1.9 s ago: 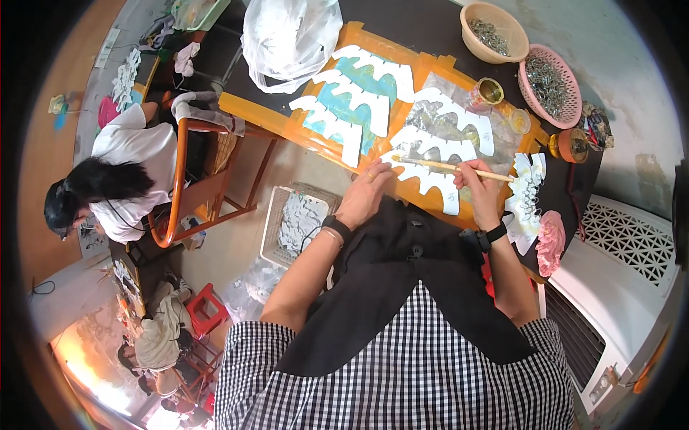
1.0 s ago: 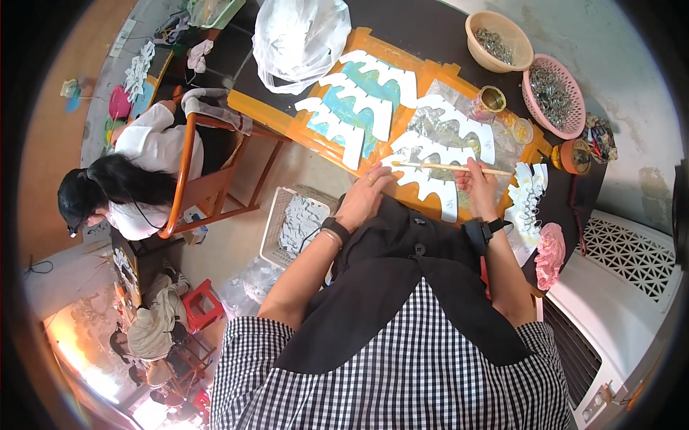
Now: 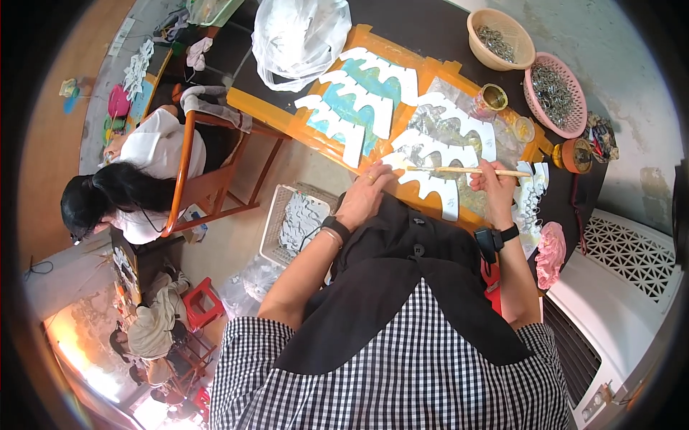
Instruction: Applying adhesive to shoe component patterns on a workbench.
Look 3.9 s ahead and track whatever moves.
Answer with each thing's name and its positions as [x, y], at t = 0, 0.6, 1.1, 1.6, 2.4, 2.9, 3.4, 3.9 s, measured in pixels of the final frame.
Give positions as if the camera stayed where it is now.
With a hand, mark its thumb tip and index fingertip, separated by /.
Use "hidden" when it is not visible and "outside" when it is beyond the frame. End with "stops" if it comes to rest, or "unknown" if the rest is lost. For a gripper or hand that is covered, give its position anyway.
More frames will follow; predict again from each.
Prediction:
wooden-handled glue brush: [465, 170] [472, 178] [465, 185] [462, 184] [463, 201] [459, 189] [447, 181] [510, 160]
right hand: [484, 162]/[479, 171] [488, 174]/[482, 180] [477, 189]/[474, 187] [471, 194]/[469, 188] [472, 211]/[470, 208] [467, 197]/[465, 195] [456, 193]/[455, 191] [534, 169]/[529, 162]

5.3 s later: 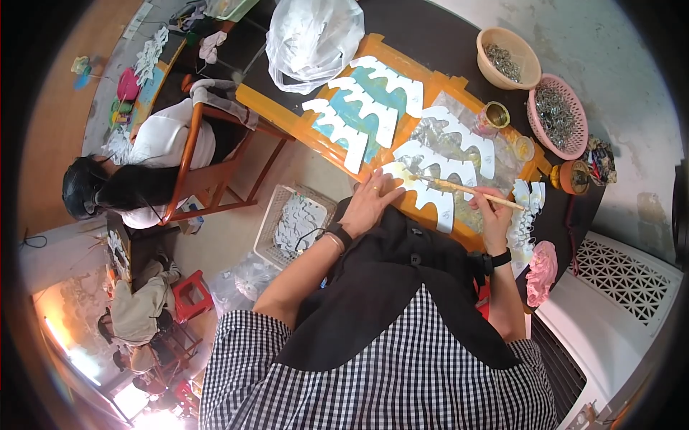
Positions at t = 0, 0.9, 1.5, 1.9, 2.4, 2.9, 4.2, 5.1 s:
wooden-handled glue brush: [467, 190] [464, 211] [508, 204] [561, 158] [565, 147] [555, 144] [547, 153] [544, 166]
left hand: [381, 203]/[402, 186] [382, 203]/[403, 187] [392, 200]/[405, 189] [391, 201]/[406, 187] [391, 201]/[407, 187] [394, 202]/[402, 191] [380, 204]/[401, 190] [445, 160]/[443, 132]
right hand: [478, 195]/[475, 191] [476, 220]/[474, 215] [518, 204]/[517, 204] [572, 171]/[568, 159] [581, 157]/[577, 149] [572, 159]/[576, 152] [559, 158]/[555, 154] [559, 182]/[555, 179]

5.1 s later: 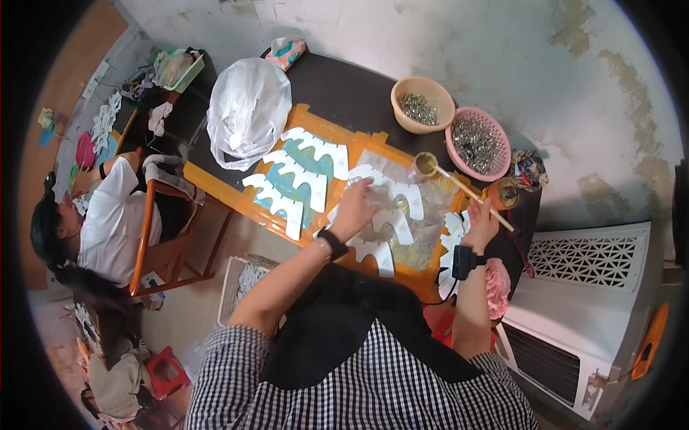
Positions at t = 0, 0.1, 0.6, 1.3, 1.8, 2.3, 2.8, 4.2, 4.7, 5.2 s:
wooden-handled glue brush: [472, 193] [473, 198] [478, 203] [523, 186] [491, 215] [411, 236] [424, 239] [408, 236] [417, 248] [428, 254]
left hand: [376, 213]/[370, 187] [404, 199]/[390, 160] [423, 187]/[412, 143] [419, 191]/[403, 140] [404, 192]/[398, 158] [340, 268]/[354, 257] [337, 268]/[354, 253] [336, 267]/[353, 255] [338, 266]/[354, 254] [346, 269]/[359, 256]
right hand: [489, 203]/[485, 202] [487, 203]/[483, 202] [491, 209]/[488, 207] [545, 215]/[538, 208] [515, 228]/[508, 224] [431, 230]/[427, 232] [440, 229]/[437, 231] [425, 232]/[424, 233] [433, 247]/[430, 247] [439, 258]/[437, 255]

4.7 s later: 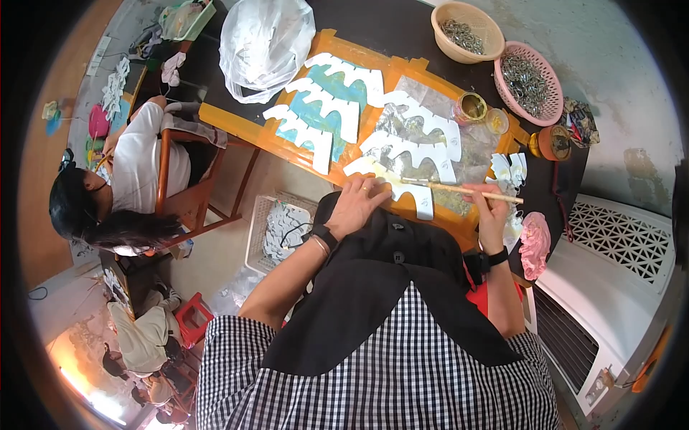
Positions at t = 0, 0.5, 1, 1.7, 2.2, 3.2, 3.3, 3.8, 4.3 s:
wooden-handled glue brush: [461, 189] [472, 197] [473, 209] [464, 206] [473, 212] [475, 209] [474, 209] [470, 208] [526, 140]
left hand: [371, 203]/[389, 191] [380, 207]/[396, 194] [384, 210]/[400, 198] [387, 210]/[403, 200] [417, 213]/[434, 203] [423, 218]/[440, 211] [420, 218]/[436, 211] [414, 218]/[432, 214] [414, 220]/[431, 215]
right hand: [478, 190]/[474, 190] [484, 203]/[482, 200] [482, 220]/[479, 219] [472, 218]/[468, 218] [479, 227]/[477, 225] [483, 221]/[479, 217] [481, 221]/[479, 218] [483, 222]/[474, 221] [528, 145]/[527, 136]

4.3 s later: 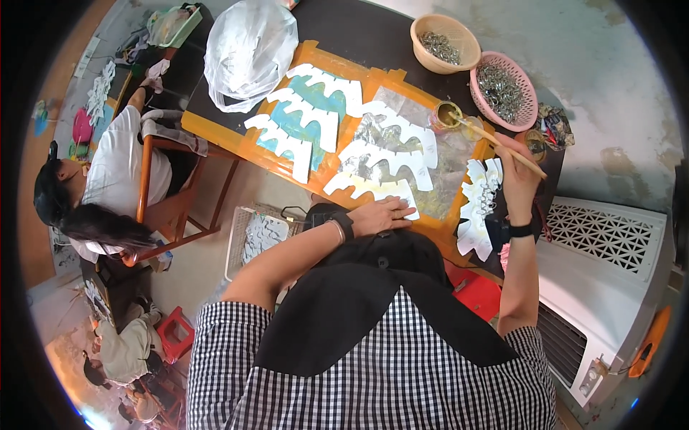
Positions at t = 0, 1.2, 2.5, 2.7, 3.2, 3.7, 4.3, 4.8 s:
wooden-handled glue brush: [500, 144] [465, 197] [458, 199] [457, 209] [453, 201] [442, 203] [429, 194] [424, 192]
left hand: [392, 227]/[409, 221] [390, 227]/[407, 222] [392, 225]/[408, 221] [392, 225]/[408, 221] [392, 226]/[409, 221] [373, 228]/[387, 219] [363, 225]/[376, 215] [363, 224]/[376, 215]
right hand: [503, 149]/[501, 140] [489, 196]/[485, 195] [472, 205]/[471, 203] [471, 214]/[470, 211] [465, 208]/[464, 206] [458, 210]/[456, 208] [443, 201]/[440, 199] [439, 200]/[436, 198]

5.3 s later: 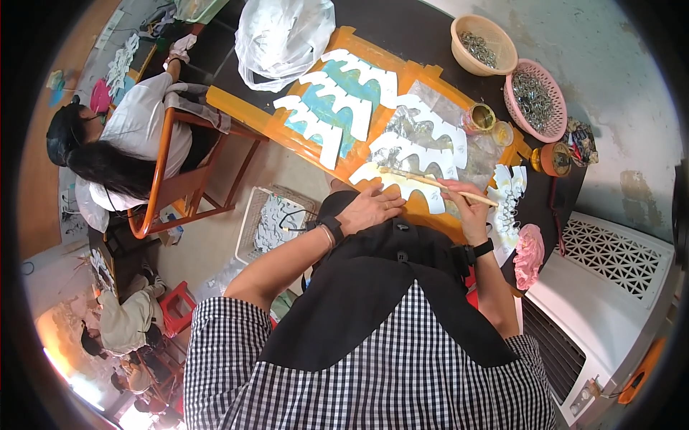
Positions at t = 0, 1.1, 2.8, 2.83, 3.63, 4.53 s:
wooden-handled glue brush: [439, 184] [517, 187] [515, 196] [515, 196] [515, 202] [521, 194]
small pink glue cup: [480, 119] [480, 119] [465, 101] [466, 101] [472, 98] [472, 98]
white scalloped shoe pattern: [436, 120] [436, 120] [436, 120] [436, 120] [436, 121] [462, 131]
left hand: [388, 217]/[399, 209] [429, 165]/[438, 158] [455, 118]/[440, 88] [458, 117]/[443, 90] [453, 154]/[468, 148] [401, 176]/[410, 157]
right hand: [453, 193]/[450, 191] [538, 210]/[530, 202] [534, 208]/[529, 204] [533, 208]/[529, 204] [534, 216]/[530, 212] [539, 206]/[535, 200]

